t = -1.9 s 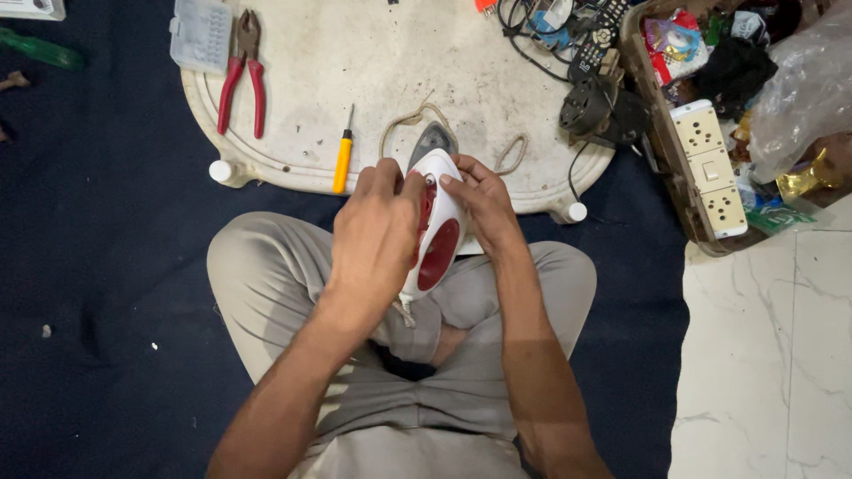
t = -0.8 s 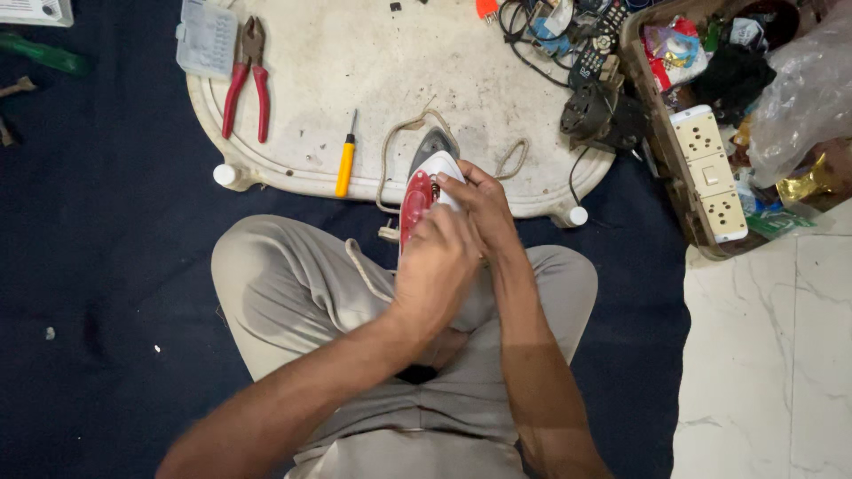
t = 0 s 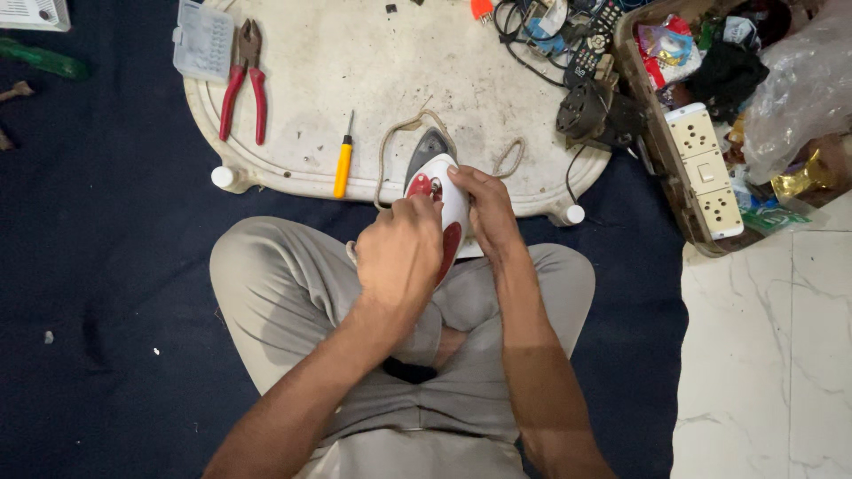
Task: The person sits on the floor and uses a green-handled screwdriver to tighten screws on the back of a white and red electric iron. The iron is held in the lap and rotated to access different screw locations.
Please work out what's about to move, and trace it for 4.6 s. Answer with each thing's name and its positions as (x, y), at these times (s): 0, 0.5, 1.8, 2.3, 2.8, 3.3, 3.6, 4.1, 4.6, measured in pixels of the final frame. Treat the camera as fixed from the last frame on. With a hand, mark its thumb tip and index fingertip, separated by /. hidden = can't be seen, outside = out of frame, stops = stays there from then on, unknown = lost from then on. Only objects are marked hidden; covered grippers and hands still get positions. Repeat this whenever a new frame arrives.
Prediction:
left hand: (443, 214)/(418, 216) (452, 228)/(420, 219) (414, 194)/(398, 213) (430, 217)/(411, 226) (419, 213)/(414, 193) (418, 194)/(403, 212) (416, 232)/(413, 203) (426, 205)/(404, 209) (426, 211)/(411, 228)

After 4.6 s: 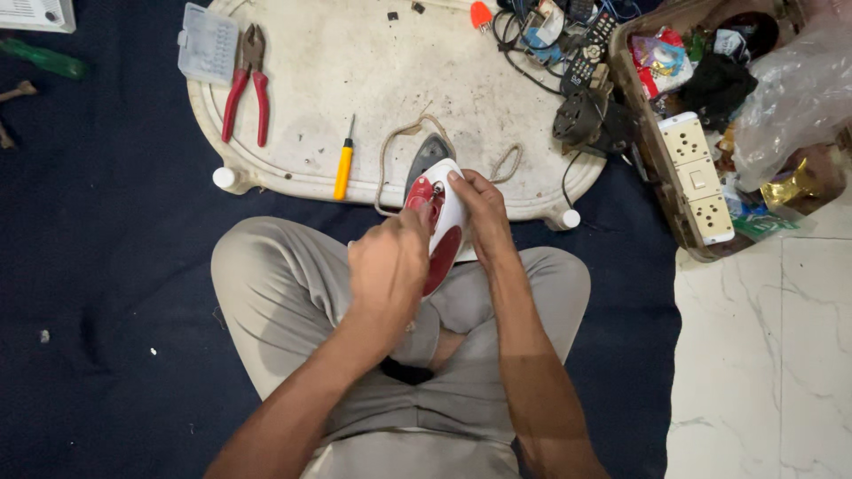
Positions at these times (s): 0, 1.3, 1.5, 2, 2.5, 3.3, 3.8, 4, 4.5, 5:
left hand: (425, 221)/(410, 236) (431, 213)/(407, 223) (436, 232)/(418, 215) (445, 231)/(417, 205) (441, 230)/(416, 211) (431, 214)/(412, 218) (437, 216)/(414, 218) (424, 221)/(415, 209) (428, 208)/(411, 210) (436, 214)/(409, 206)

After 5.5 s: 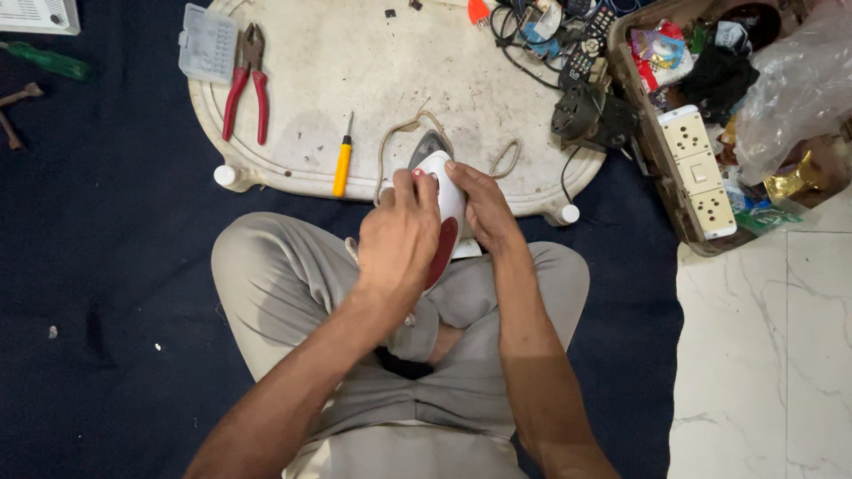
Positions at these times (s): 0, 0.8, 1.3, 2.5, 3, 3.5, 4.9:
small green-handled screwdriver: hidden hidden hidden (419, 186) (427, 179) (435, 175) (441, 179)
left hand: (422, 203)/(416, 181) (425, 214)/(416, 192) (441, 220)/(417, 202) (431, 203)/(410, 187) (431, 198)/(415, 173) (423, 192)/(421, 183) (431, 201)/(425, 185)

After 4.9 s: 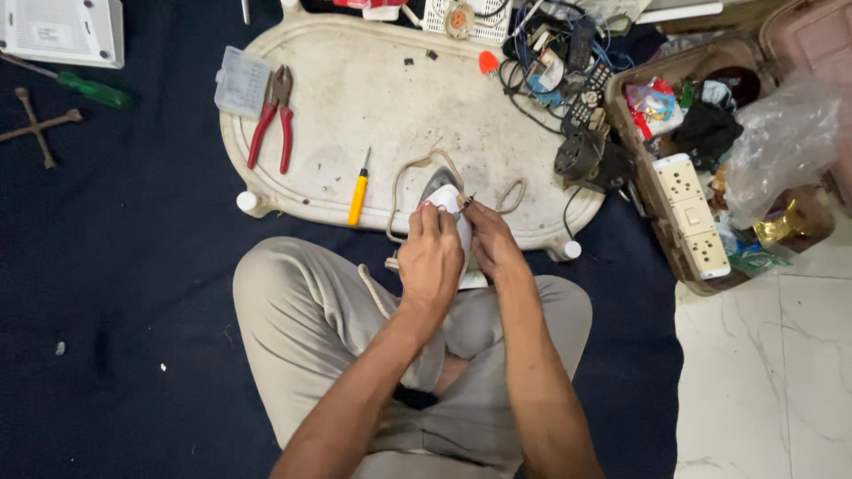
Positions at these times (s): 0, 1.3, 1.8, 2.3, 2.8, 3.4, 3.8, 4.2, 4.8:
white and red electric iron: (454, 238) (453, 247) (445, 250) stops
small green-handled screwdriver: (457, 213) (464, 215) (451, 219) (423, 215) (421, 221) (445, 216) (442, 218) (451, 223) (445, 229)
left hand: (447, 232)/(442, 218) (444, 227)/(446, 215) (438, 229)/(429, 214) (424, 223)/(401, 199) (422, 226)/(411, 203) (425, 230)/(425, 219) (427, 256)/(421, 224) (432, 239)/(426, 223) (429, 230)/(424, 217)
right hand: (464, 200)/(450, 203) (467, 199)/(463, 210) (456, 202)/(445, 205) (448, 201)/(437, 206) stops

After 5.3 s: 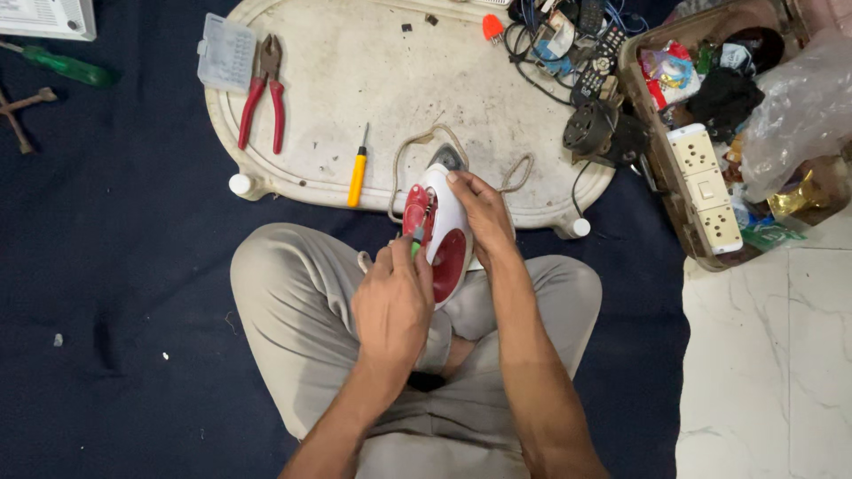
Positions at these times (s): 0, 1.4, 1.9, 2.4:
small green-handled screwdriver: (419, 234) (424, 211) (426, 215) (424, 220)
left hand: (421, 253)/(408, 245) (422, 234)/(415, 232) (427, 245)/(419, 242) (427, 231)/(413, 229)

